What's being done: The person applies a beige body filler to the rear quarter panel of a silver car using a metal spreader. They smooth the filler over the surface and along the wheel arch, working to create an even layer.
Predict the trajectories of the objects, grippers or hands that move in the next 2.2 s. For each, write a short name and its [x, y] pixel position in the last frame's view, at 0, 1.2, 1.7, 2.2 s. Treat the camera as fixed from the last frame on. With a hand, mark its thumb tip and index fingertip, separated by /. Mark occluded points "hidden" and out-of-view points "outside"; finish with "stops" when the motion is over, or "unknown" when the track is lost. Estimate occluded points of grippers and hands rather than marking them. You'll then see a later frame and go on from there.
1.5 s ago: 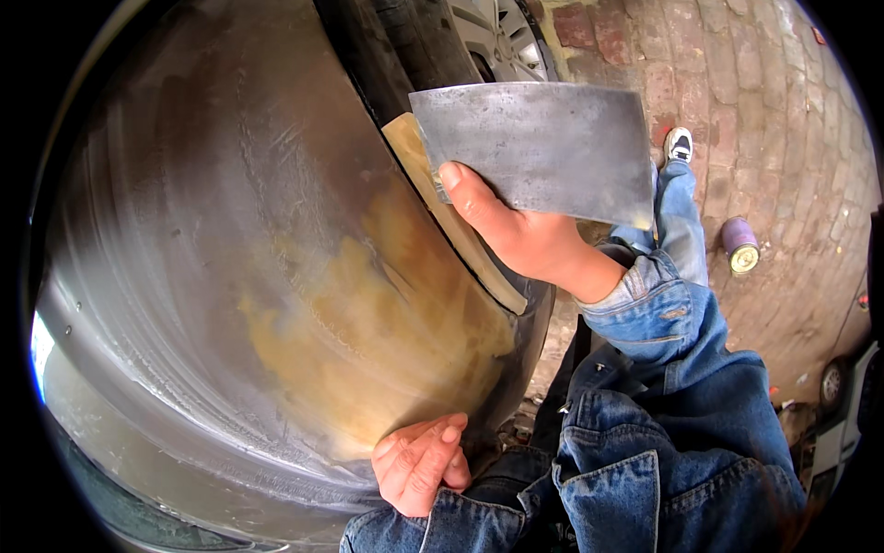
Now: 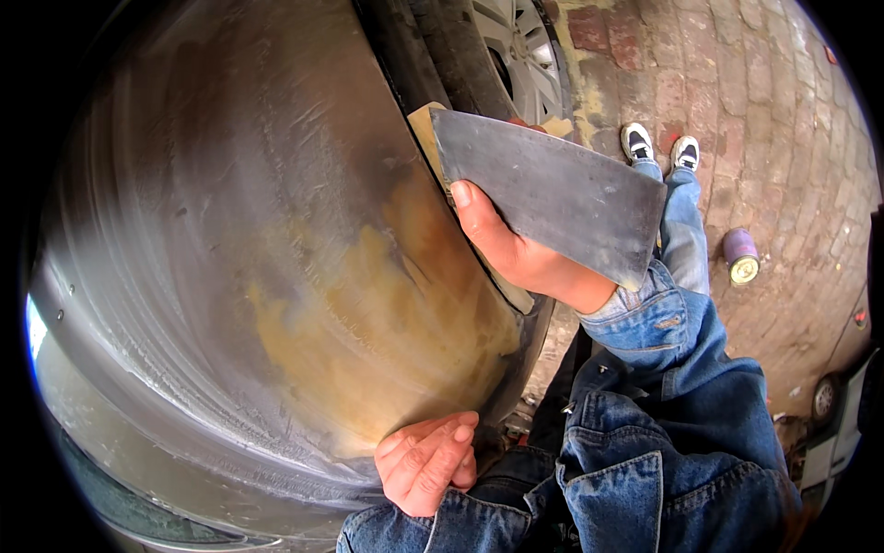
metal filler spreader: [550, 194] [545, 436] [542, 423] [541, 419]
left hand: [455, 438]/[464, 427] [485, 456]/[466, 431] [487, 467]/[465, 435] [484, 453]/[464, 439]
right hand: [463, 189]/[466, 169] [503, 382]/[489, 379] [471, 217]/[478, 208] [467, 217]/[479, 199]

